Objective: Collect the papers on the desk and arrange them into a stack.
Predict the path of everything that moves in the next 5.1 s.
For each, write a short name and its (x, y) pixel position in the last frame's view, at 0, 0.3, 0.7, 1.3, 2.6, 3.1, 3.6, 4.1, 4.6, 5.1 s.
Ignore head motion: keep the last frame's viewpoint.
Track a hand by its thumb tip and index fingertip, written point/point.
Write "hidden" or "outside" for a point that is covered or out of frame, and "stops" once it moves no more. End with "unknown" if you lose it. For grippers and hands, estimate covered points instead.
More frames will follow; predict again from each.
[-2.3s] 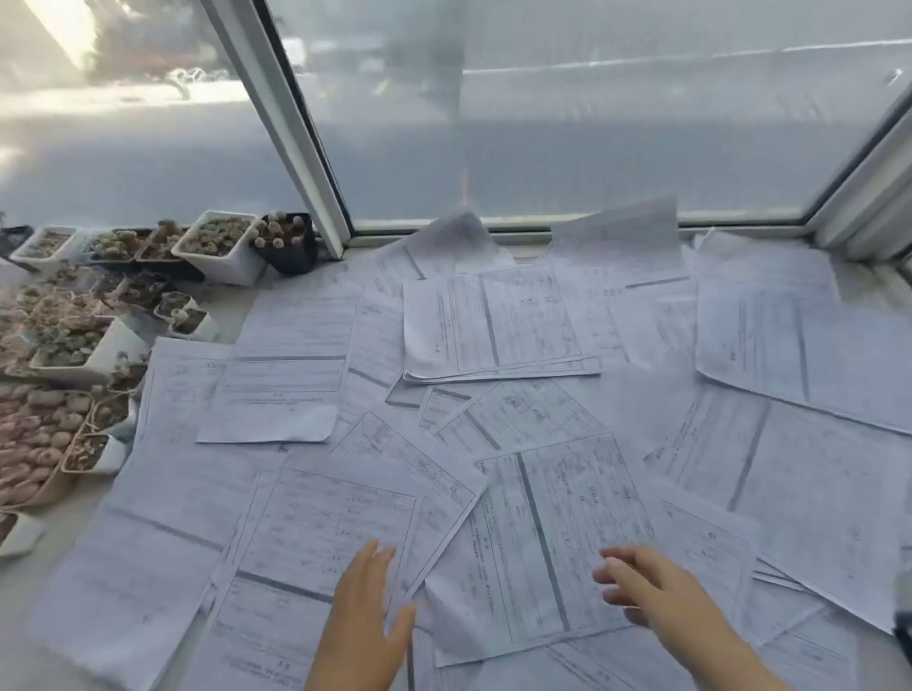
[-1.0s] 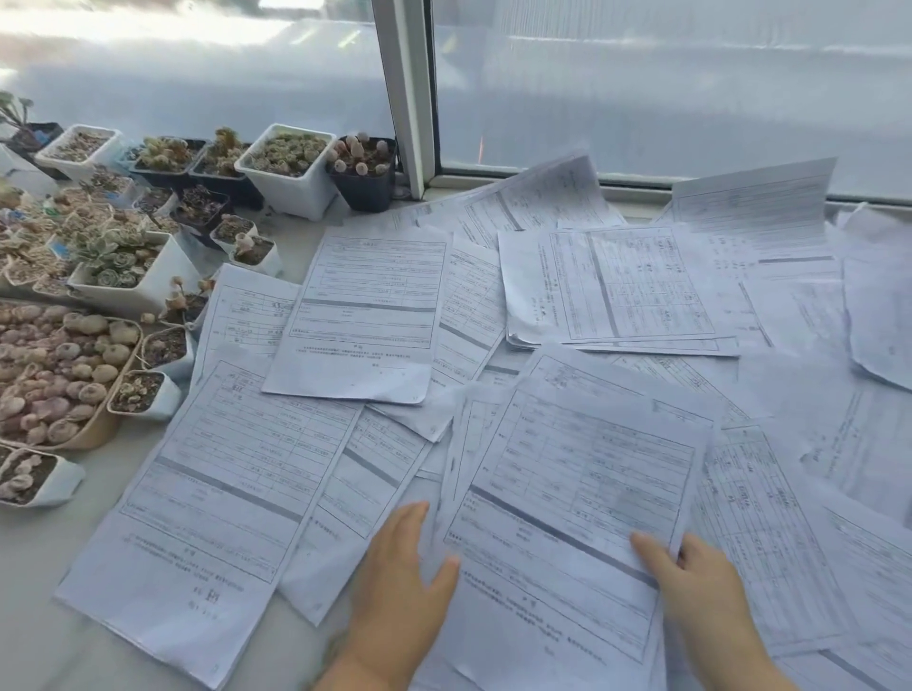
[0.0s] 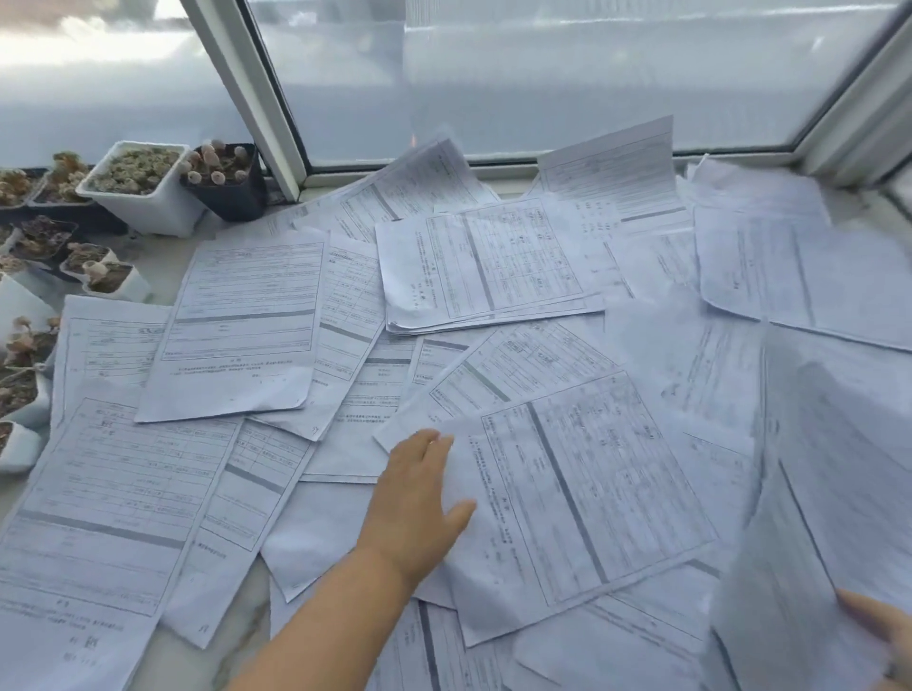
stack of printed forms: hidden hidden hidden hidden (588, 448) (584, 450) (579, 451) (736, 480) (752, 488) (677, 491)
printed form: (570, 499) hidden hidden hidden (601, 455) hidden hidden hidden hidden hidden
printed form: (487, 265) (487, 265) (487, 265) (487, 265) (474, 247) (509, 377) (581, 439) (718, 470) (721, 481) hidden
printed form: (435, 363) (435, 363) (435, 363) (435, 363) (435, 363) (435, 363) (435, 363) (527, 375) (548, 374) (684, 477)

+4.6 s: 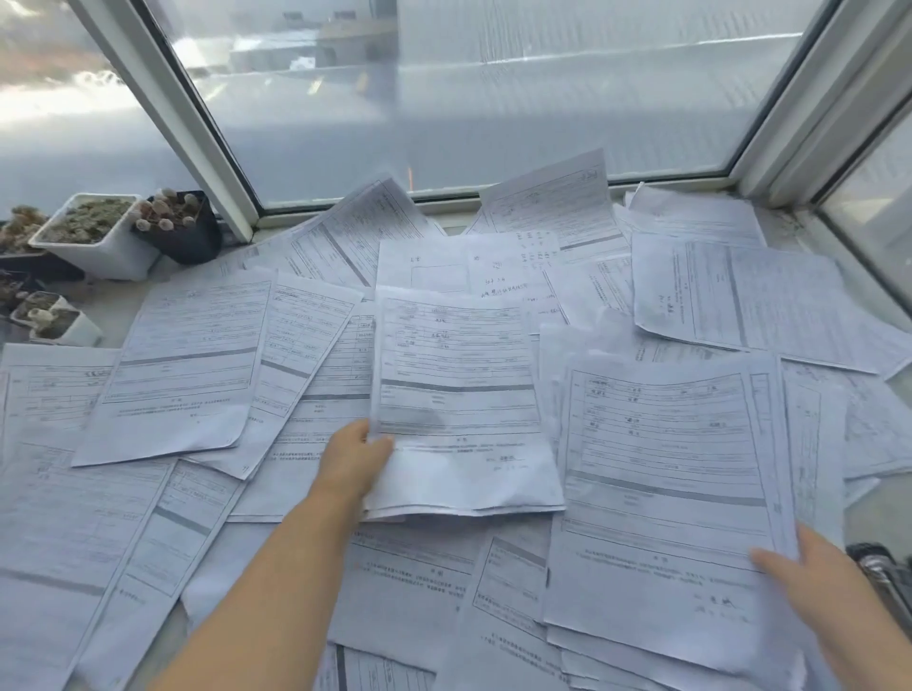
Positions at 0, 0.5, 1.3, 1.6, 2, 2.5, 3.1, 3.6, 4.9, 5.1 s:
stack of printed forms: (677, 513) (593, 519) (533, 502) (467, 482) (440, 464) (443, 472) (467, 495) (458, 488) (480, 514) (467, 499)
printed form: (460, 406) (584, 508) (523, 500) hidden hidden hidden hidden hidden hidden hidden
printed form: (321, 420) (321, 420) (346, 432) (408, 469) (392, 454) (393, 464) (423, 476) hidden hidden hidden
overlapping printed forms: (188, 366) (188, 366) (188, 366) (188, 366) (188, 366) (199, 365) (307, 437) (422, 482) hidden hidden
printed form: (64, 570) (64, 570) (64, 570) (64, 570) (64, 570) (64, 570) (64, 570) (64, 570) (466, 495) (495, 490)
left hand: (384, 445)/(393, 436) (498, 524)/(513, 513) (374, 561)/(405, 490) (440, 590)/(435, 524) (264, 451)/(226, 400) (227, 462)/(234, 427) (314, 515)/(352, 497) (342, 469)/(322, 427) (353, 465)/(347, 478) (357, 480)/(347, 463)
right hand: (750, 562)/(746, 535) (639, 495)/(618, 492) (568, 482)/(554, 473) (505, 488)/(498, 467) (474, 471)/(475, 453) (472, 488)/(477, 462) (489, 446)/(472, 456) (496, 481)/(489, 472) (539, 457)/(510, 479) (514, 477)/(503, 477)

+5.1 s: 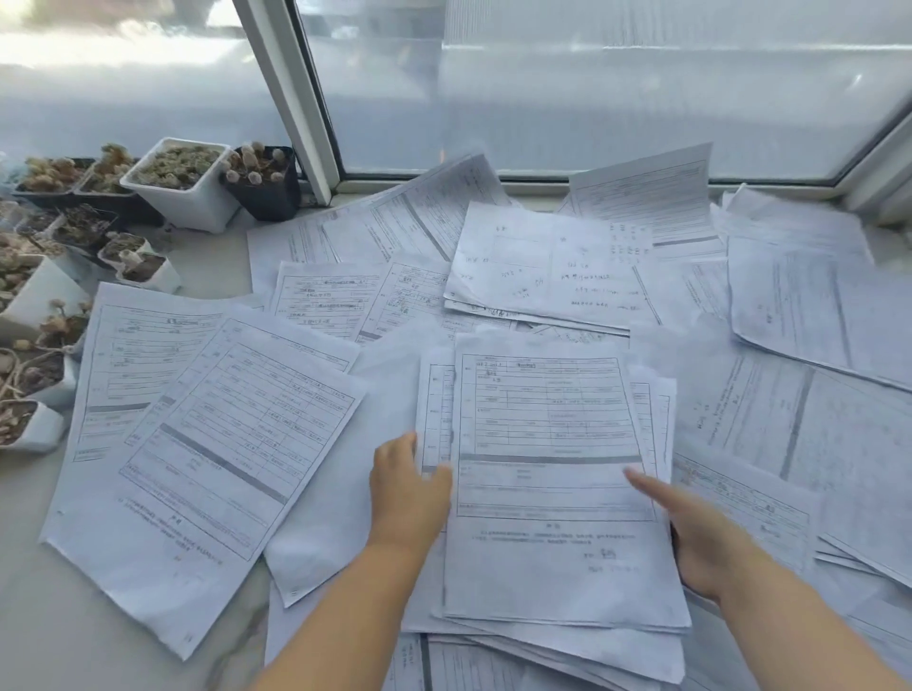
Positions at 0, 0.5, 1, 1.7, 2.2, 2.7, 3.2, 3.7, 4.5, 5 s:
stack of printed forms: (556, 492) (548, 308) (576, 335) (542, 455) (518, 484) (439, 505) hidden hidden (551, 549) (528, 520)
printed form: (560, 484) (515, 324) (557, 346) (545, 454) (534, 482) hidden hidden hidden hidden hidden
printed form: (207, 470) (207, 470) (207, 470) (207, 470) (185, 439) (378, 507) hidden hidden (548, 556) hidden
blank white sheet: (356, 456) (356, 456) (356, 456) (356, 456) (356, 456) (356, 456) (356, 456) (307, 433) (224, 394) (533, 505)
left hand: (445, 459)/(432, 440) (460, 400)/(451, 358) (469, 365)/(478, 345) (326, 505)/(276, 435) (236, 489)/(244, 457) (450, 525)/(456, 505) unknown
right hand: (615, 475)/(591, 474) (641, 385)/(624, 340) (605, 377)/(609, 347) (584, 472)/(578, 466) (557, 499)/(552, 486) (528, 462)/(478, 473) unknown

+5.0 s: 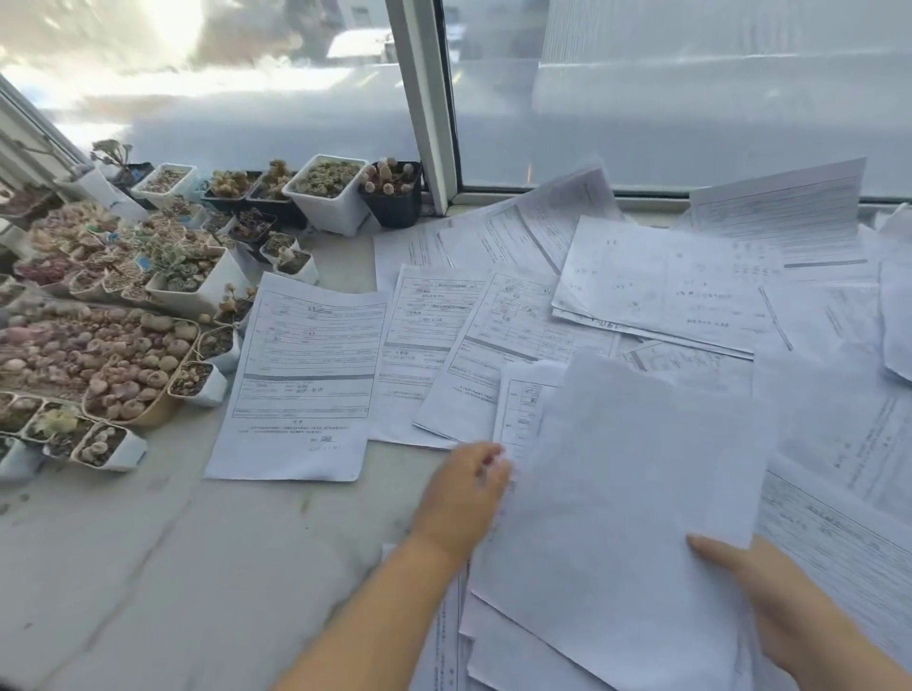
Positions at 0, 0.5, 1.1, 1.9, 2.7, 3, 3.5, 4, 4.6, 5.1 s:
stack of printed forms: (627, 534) hidden hidden hidden hidden hidden (666, 520) (676, 542) (669, 391) (617, 397)
blank white sheet: (634, 520) hidden hidden hidden hidden hidden (672, 519) (687, 527) hidden hidden
overlapping printed forms: (492, 353) hidden hidden (453, 374) (453, 374) (453, 374) (455, 451) (479, 530) hidden hidden
printed form: (302, 378) (302, 378) (302, 378) hidden hidden hidden (466, 345) (497, 364) (661, 382) (616, 419)

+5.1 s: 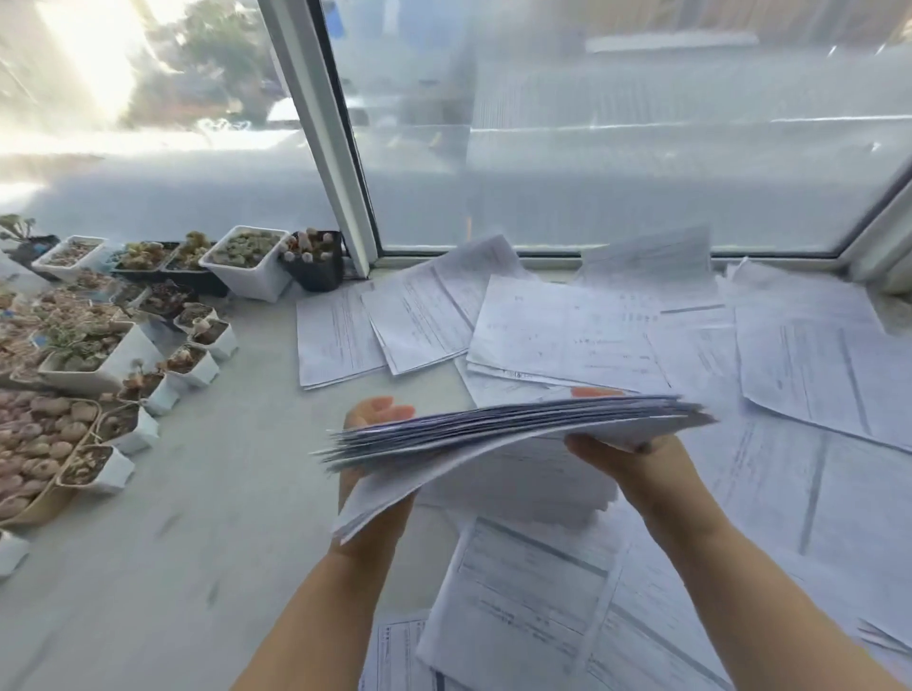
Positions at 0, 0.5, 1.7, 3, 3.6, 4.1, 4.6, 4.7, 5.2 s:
stack of printed forms: (513, 449) (565, 348) (378, 442) (219, 549) stops
printed form: (513, 470) (573, 369) (386, 442) (219, 539) (219, 539) hidden hidden hidden hidden
printed form: (392, 655) (392, 655) (392, 655) (392, 655) outside (177, 638) hidden hidden hidden
printed form: hidden hidden (712, 619) (712, 619) (712, 619) (712, 619) (663, 570) (663, 601) (659, 605)
printed form: (520, 598) (520, 598) (520, 598) (520, 598) (520, 598) (520, 598) (520, 598) (520, 598) (544, 565)
left hand: (409, 422)/(401, 400) (415, 424)/(399, 397) (278, 511)/(283, 486) outside/(185, 671) outside outside (439, 651)/(406, 614) (443, 630)/(382, 587) (484, 628)/(452, 606)
right hand: (564, 436)/(566, 397) (618, 365)/(609, 345) (483, 445)/(473, 418) (517, 552)/(497, 549) outside/(558, 615) outside (719, 662)/(728, 653) (735, 680)/(732, 660) (741, 682)/(730, 649)

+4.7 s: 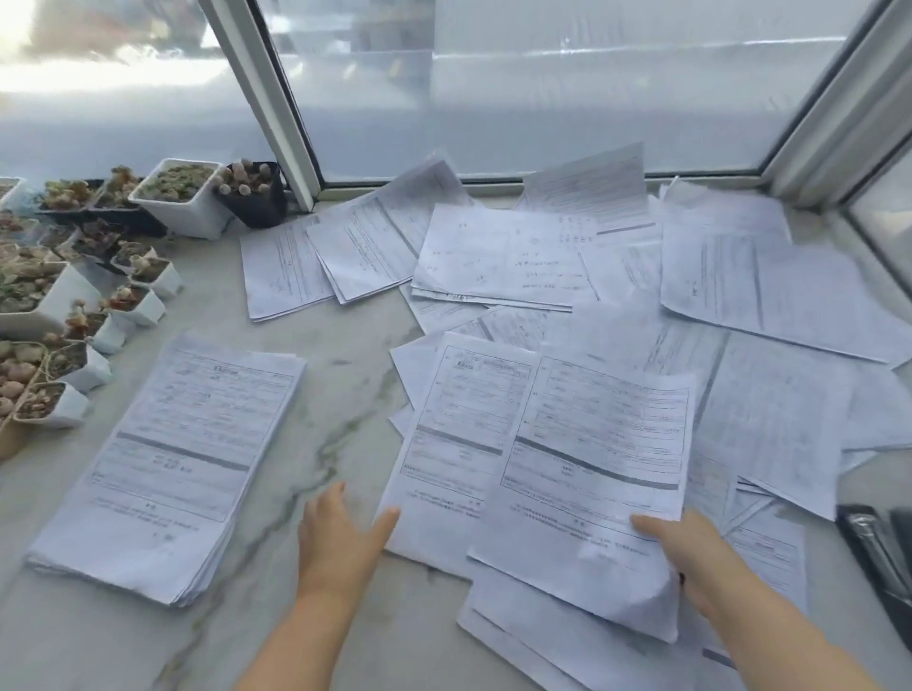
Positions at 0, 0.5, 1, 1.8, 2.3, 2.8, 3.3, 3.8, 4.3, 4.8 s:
printed form: (591, 484) (589, 489) (567, 486) hidden hidden hidden hidden hidden hidden hidden
printed form: (456, 449) (466, 444) (367, 377) (755, 551) (666, 565) (582, 547) (521, 555) (502, 547) hidden hidden
printed form: (570, 638) (570, 638) (570, 638) (586, 540) (547, 473) hidden hidden hidden hidden hidden
printed form: (770, 570) (770, 570) (770, 570) (770, 570) (770, 570) (770, 570) (697, 663) outside (510, 547) (460, 483)
left hand: (392, 509)/(339, 482) (429, 506)/(401, 492) (308, 440)/(308, 437) (554, 580)/(504, 517) (509, 548)/(533, 546) (516, 556)/(515, 540) (442, 576)/(462, 553) (427, 575)/(440, 541) (439, 552)/(454, 551) (403, 546)/(404, 519)
right hand: (629, 523)/(627, 509) (635, 526)/(631, 505) (623, 523)/(614, 499) (780, 589)/(767, 572) (692, 592)/(686, 573) (620, 556)/(629, 507) outside outside (592, 599)/(577, 583) (692, 451)/(702, 440)

